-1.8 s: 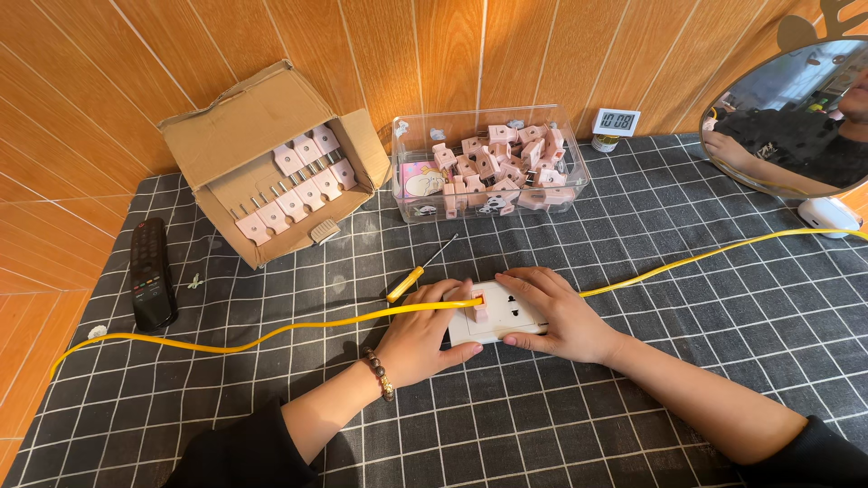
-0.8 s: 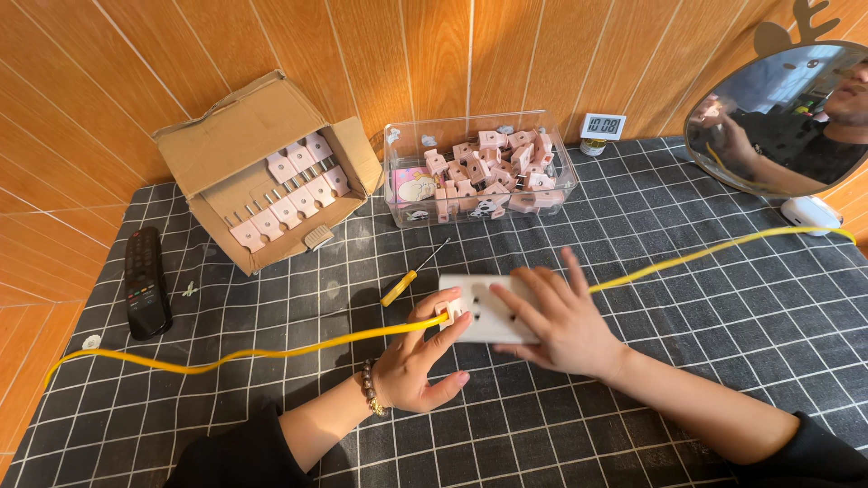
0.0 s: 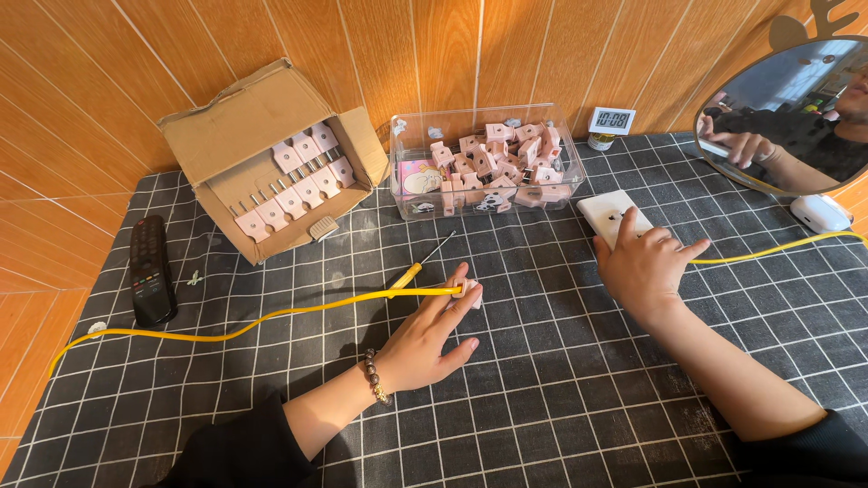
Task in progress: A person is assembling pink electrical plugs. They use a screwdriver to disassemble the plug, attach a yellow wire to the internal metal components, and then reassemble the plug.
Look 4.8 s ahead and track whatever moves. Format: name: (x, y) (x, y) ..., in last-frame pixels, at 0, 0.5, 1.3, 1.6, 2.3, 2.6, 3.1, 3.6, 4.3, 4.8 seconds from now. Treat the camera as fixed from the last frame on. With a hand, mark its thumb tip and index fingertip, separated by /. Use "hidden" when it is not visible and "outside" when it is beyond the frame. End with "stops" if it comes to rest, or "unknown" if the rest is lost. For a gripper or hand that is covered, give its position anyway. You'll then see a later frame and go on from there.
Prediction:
yellow-handled screwdriver: (416, 267) (416, 267) (416, 267) (416, 269) (435, 272) (446, 288) (450, 288) (440, 292) stops
yellow plug cable: (262, 320) (262, 326) (274, 327) (277, 337) (282, 333) (283, 333) (283, 336) stops
pink plug casing half: (468, 289) (474, 296) (506, 268) (507, 272) (507, 269) (503, 271) stops
pink plug casing half: (472, 296) (477, 301) (510, 272) stops
metal plug prong: hidden hidden hidden (523, 251) hidden hidden hidden (509, 255) stops
left hand: (474, 344)/(484, 288) (483, 356)/(492, 298) (487, 382)/(488, 361) (410, 302)/(402, 274) (422, 279)/(419, 263) (438, 299)/(435, 286) (431, 305)/(452, 298) (428, 289)/(438, 289) (429, 284)/(440, 279) (427, 275)/(437, 285)
right hand: (597, 238)/(635, 214) (514, 281)/(497, 310) (521, 255)/(504, 250) (513, 265)/(500, 258) (523, 261)/(496, 245) (518, 266)/(492, 247) (511, 268)/(493, 250) (506, 276)/(499, 254) (503, 273)/(498, 256) (498, 275)/(494, 254)

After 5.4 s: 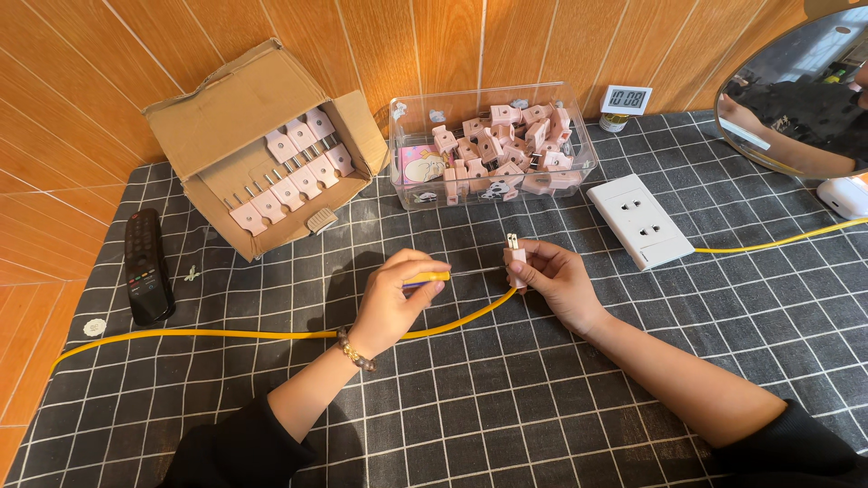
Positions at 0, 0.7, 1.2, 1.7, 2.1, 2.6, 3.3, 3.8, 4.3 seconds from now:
yellow-handled screwdriver: (445, 275) (445, 277) (444, 280) (445, 277) (444, 275) (443, 276) (444, 276) (441, 287) (465, 318)
left hand: (438, 280)/(448, 263) (439, 283)/(447, 264) (435, 277)/(444, 275) (445, 283)/(449, 262) (440, 284)/(446, 257) (436, 274)/(444, 267) (437, 282)/(444, 267) (432, 281)/(441, 282) (465, 316)/(470, 309)

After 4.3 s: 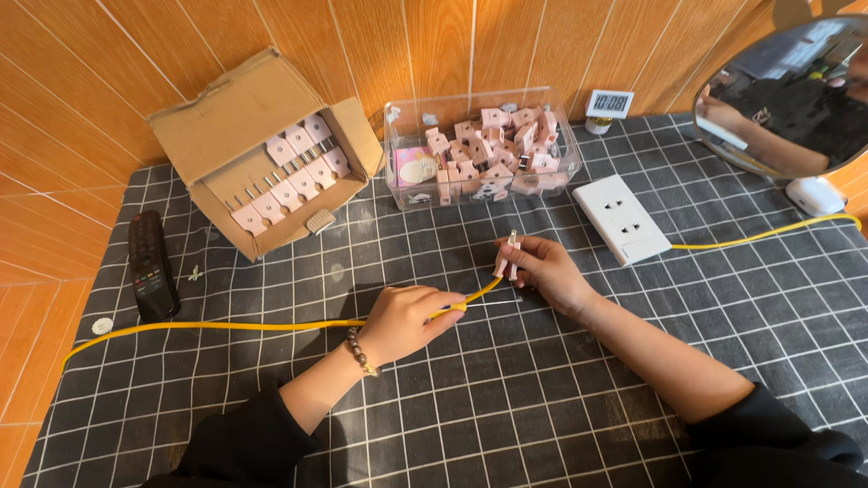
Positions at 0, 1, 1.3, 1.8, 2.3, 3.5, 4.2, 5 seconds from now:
yellow-handled screwdriver: (458, 308) (456, 325) (453, 319) (459, 339) (459, 340) (461, 339) (461, 343) (440, 296)
yellow plug cable: (287, 327) (288, 329) (290, 329) (290, 326) (291, 327) (293, 328) (293, 328) (274, 316)
pink plug casing half: (502, 262) (495, 254) (488, 251) (502, 266) (544, 237) hidden (553, 236) (553, 236)
pink plug casing half: (514, 263) (515, 243) (544, 241) hidden hidden (561, 215) stops
metal plug prong: (515, 239) (498, 229) (491, 230) (510, 246) (514, 257) (513, 264) (517, 269) (534, 227)
metal plug prong: (511, 237) hidden hidden hidden (509, 249) stops
left hand: (458, 306)/(463, 299) (451, 310)/(449, 303) (441, 312)/(445, 302) (457, 321)/(453, 315) (459, 322)/(454, 316) (458, 321)/(454, 315) (458, 324)/(455, 318) (422, 293)/(426, 277)
right hand: (500, 246)/(494, 246) (508, 250)/(513, 215) (530, 250)/(530, 226) (494, 270)/(495, 238) (536, 242)/(541, 215) (530, 238)/(527, 235) (509, 259)/(503, 266) (547, 214)/(531, 215)

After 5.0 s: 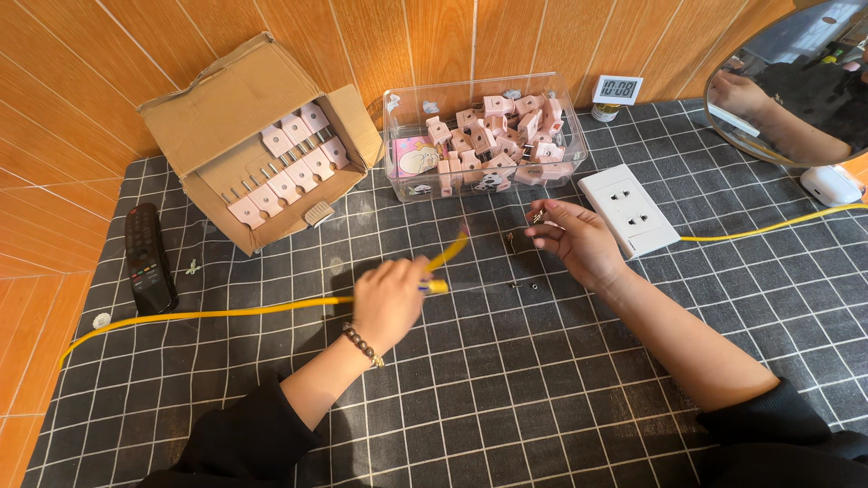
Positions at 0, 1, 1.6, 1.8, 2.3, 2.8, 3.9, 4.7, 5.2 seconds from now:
yellow-handled screwdriver: (441, 287) (448, 347) (443, 330) (440, 348) (439, 364) (442, 365) (457, 284) stops
pink plug casing half: (557, 226) (557, 226) (557, 227) (527, 246) (482, 312) (484, 317) (527, 238) (523, 243) (523, 245)
metal plug prong: (537, 217) (468, 305) (459, 288) (469, 296) (477, 307) (476, 307) (518, 228) (511, 231) (509, 232)
left hand: (422, 284)/(426, 268) (459, 305)/(460, 300) (452, 291)/(452, 288) (458, 299)/(463, 295) (457, 307)/(472, 300) (457, 312)/(476, 304) (455, 298)/(457, 270) (454, 295)/(456, 283) (454, 293)/(455, 283)
right hand: (550, 203)/(534, 204) (508, 276)/(500, 250) (554, 239)/(561, 219) (523, 246)/(515, 243) (483, 320)/(475, 328) (479, 320)/(476, 331) (517, 240)/(513, 218) (516, 247)/(509, 222) (519, 251)/(513, 225)

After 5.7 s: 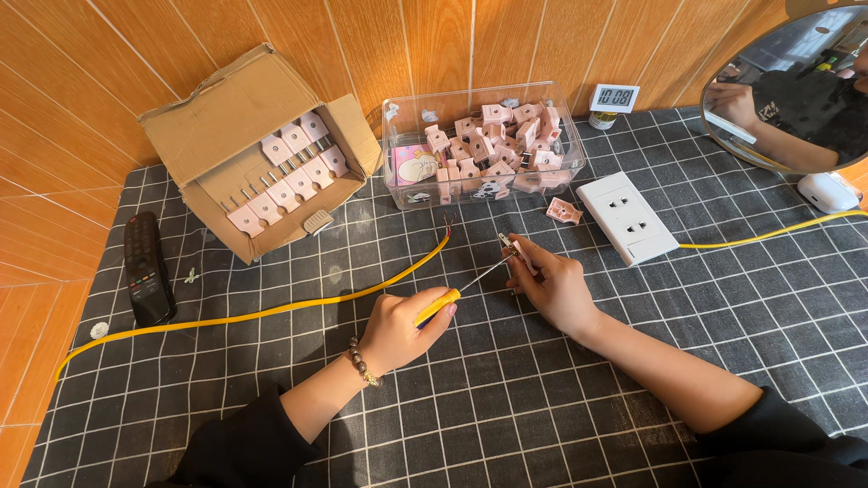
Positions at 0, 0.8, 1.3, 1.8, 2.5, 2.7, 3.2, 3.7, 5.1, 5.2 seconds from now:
yellow-handled screwdriver: (453, 294) (450, 293) (449, 294) (435, 273) (438, 276) (422, 280) (446, 299) (444, 296) (429, 291) (433, 279)
pink plug casing half: (521, 256) (518, 261) (519, 261) (538, 231) (521, 248) (501, 273) (489, 308) (488, 304) (494, 288) (504, 267)
metal plug prong: (506, 243) (504, 247) (504, 248) (534, 215) (518, 230) (494, 254) (479, 292) (481, 289) (490, 269) (503, 250)
metal plug prong: hidden hidden hidden hidden (488, 250) (463, 286) (471, 308) (473, 304) (481, 273) (491, 252)
left hand: (451, 305)/(453, 296) (450, 304)/(456, 286) (448, 305)/(462, 294) (431, 278)/(436, 264) (444, 286)/(447, 264) (444, 287)/(451, 287) (465, 320)/(470, 312) (463, 314)/(464, 307) (445, 291)/(451, 262) (441, 291)/(431, 253)
right hand: (514, 261)/(508, 237) (513, 267)/(509, 242) (513, 269)/(509, 244) (539, 219)/(525, 232) (520, 235)/(504, 243) (499, 263)/(480, 272) (484, 303)/(474, 317) (483, 298)/(474, 311) (488, 288)/(478, 286) (499, 264)/(490, 261)

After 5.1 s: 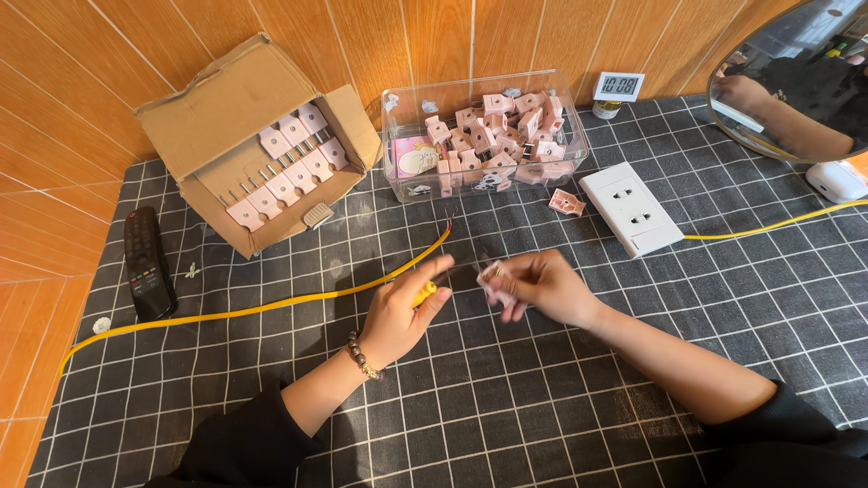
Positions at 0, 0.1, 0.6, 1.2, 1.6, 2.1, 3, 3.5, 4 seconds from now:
yellow-handled screwdriver: (430, 287) (434, 275) (453, 281) (450, 280) (447, 283) (448, 290) (442, 276) (436, 273) (431, 279)
pink plug casing half: (496, 283) (506, 262) (520, 248) (520, 252) (516, 256) (517, 256) (550, 221) (541, 235) (497, 281)
pink plug casing half: (566, 202) (566, 202) (566, 202) (566, 202) (566, 202) (566, 202) hidden hidden (493, 306)
metal plug prong: (492, 264) (505, 244) (523, 229) (515, 235) (507, 240) (509, 241) (539, 208) (534, 218) (500, 259)
metal plug prong: (483, 268) (493, 247) (509, 231) (507, 237) (502, 242) (503, 243) (533, 211) (526, 222) (486, 263)
left hand: (447, 286)/(452, 257) (443, 287)/(432, 248) (450, 292)/(448, 278) (448, 288)/(450, 277) (448, 292)/(458, 283) (448, 302)/(461, 294) (438, 289)/(448, 278) (433, 289)/(442, 279) (482, 341)/(473, 287)
right hand: (490, 283)/(480, 282) (501, 259)/(492, 256) (513, 247)/(511, 242) (512, 255)/(515, 247) (509, 262)/(515, 259) (512, 262)/(518, 260) (544, 224)/(549, 216) (538, 235)/(543, 225) (494, 283)/(486, 285)

